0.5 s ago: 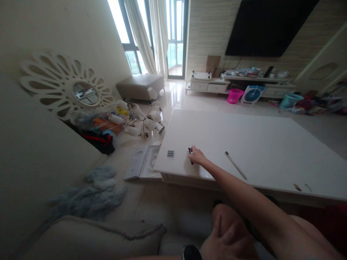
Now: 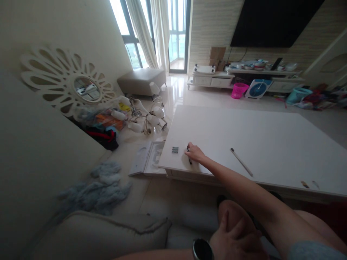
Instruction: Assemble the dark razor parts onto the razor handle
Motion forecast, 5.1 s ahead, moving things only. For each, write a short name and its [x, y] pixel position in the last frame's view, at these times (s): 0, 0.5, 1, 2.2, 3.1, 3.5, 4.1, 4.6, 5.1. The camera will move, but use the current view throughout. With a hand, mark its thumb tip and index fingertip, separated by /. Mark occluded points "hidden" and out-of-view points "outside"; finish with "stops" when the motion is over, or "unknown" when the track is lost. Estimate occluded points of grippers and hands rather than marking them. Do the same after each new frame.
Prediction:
white toothbrush with dark bristles: [242, 162] [233, 160] [225, 158] [198, 151] stops
clear tray of razor cartridges: [175, 150] [175, 150] [175, 150] [202, 145] [201, 152] [205, 160] [204, 160] [201, 163] [201, 165]
dark razor cartridge: [176, 147] [176, 147] [176, 147] [205, 142] [205, 148] [206, 154] [206, 154] [206, 157] [207, 158]
left hand: outside/[266, 256] outside/[267, 258] outside/[270, 258] [217, 177]/[212, 183] [209, 153]/[202, 151] [211, 153]/[206, 152] [213, 159]/[209, 158] [207, 161]/[207, 161] [208, 163]/[208, 162]
right hand: [187, 152]/[188, 148] [214, 149]/[215, 145] [224, 160]/[224, 160] [206, 142]/[203, 144] [208, 149]/[206, 151] [213, 157]/[212, 156] [212, 157]/[208, 155] [208, 159]/[206, 158] [209, 159]/[209, 160]

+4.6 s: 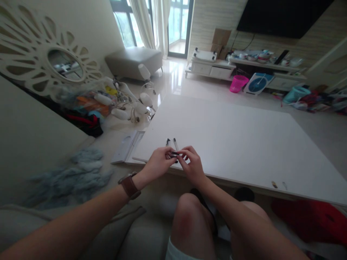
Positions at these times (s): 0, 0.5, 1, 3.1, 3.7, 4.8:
dark razor handle: [168, 143] [168, 143] [168, 143] hidden [181, 143] [194, 152]
clear tray of razor cartridges: [175, 158] [176, 160] [180, 162] [149, 147] stops
dark razor cartridge: [177, 153] [178, 155] [183, 147] [200, 157] [197, 161] [180, 148]
left hand: [177, 158]/[178, 157] [177, 159]/[179, 158] [181, 160]/[182, 157] [193, 163]/[196, 160] [193, 162]/[191, 160] [177, 151]/[174, 147]
right hand: [178, 155]/[176, 154] [179, 156]/[178, 157] [184, 147]/[186, 148] unknown

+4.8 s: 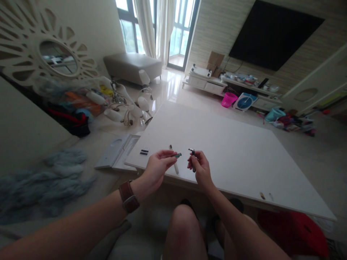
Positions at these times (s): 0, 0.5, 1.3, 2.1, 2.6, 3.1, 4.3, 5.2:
dark razor handle: [193, 160] [190, 159] [194, 164] [190, 160] [187, 163] [189, 166] [175, 167] [182, 165]
dark razor cartridge: [178, 155] [179, 155] [183, 163] [176, 157] [178, 155] [182, 156] [186, 159] [188, 157]
left hand: [177, 159]/[174, 154] [179, 160]/[175, 155] [184, 162]/[184, 162] [182, 159]/[178, 157] [178, 155]/[178, 153] [182, 155]/[182, 155] [184, 157]/[185, 160] [190, 166]/[189, 166]
right hand: [192, 155]/[191, 156] [188, 158]/[189, 159] [186, 161]/[184, 158] [190, 159]/[189, 157] [184, 164]/[187, 163] [188, 160]/[190, 161] [190, 159]/[191, 158] [192, 158]/[196, 162]

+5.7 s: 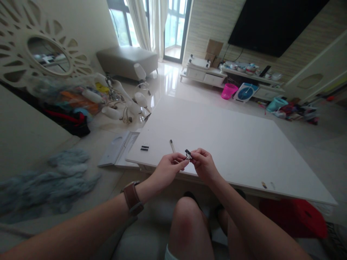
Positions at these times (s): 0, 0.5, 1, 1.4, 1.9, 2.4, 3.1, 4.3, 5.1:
left hand: [192, 161]/[191, 162] [191, 161]/[190, 162] [188, 161]/[188, 161] [188, 162]/[188, 162] [187, 162]/[187, 163] [188, 164]/[187, 165] [188, 167]/[188, 167] [189, 165]/[189, 165] [190, 165]/[190, 165]
right hand: [191, 154]/[196, 158] [191, 154]/[194, 157] [191, 157]/[194, 158] [191, 159]/[194, 158] [190, 160]/[193, 160] [190, 161]/[195, 162] [191, 163]/[196, 162] [193, 161]/[193, 157] [194, 159]/[194, 156]

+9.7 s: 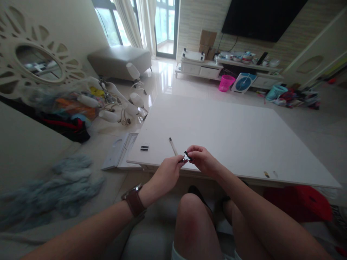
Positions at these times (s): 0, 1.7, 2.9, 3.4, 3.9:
dark razor cartridge: [188, 155] [180, 157] [179, 162] stops
right hand: [188, 155]/[188, 153] [178, 161]/[180, 158] [179, 162]/[181, 159] [180, 161]/[181, 159] [181, 160]/[181, 158]

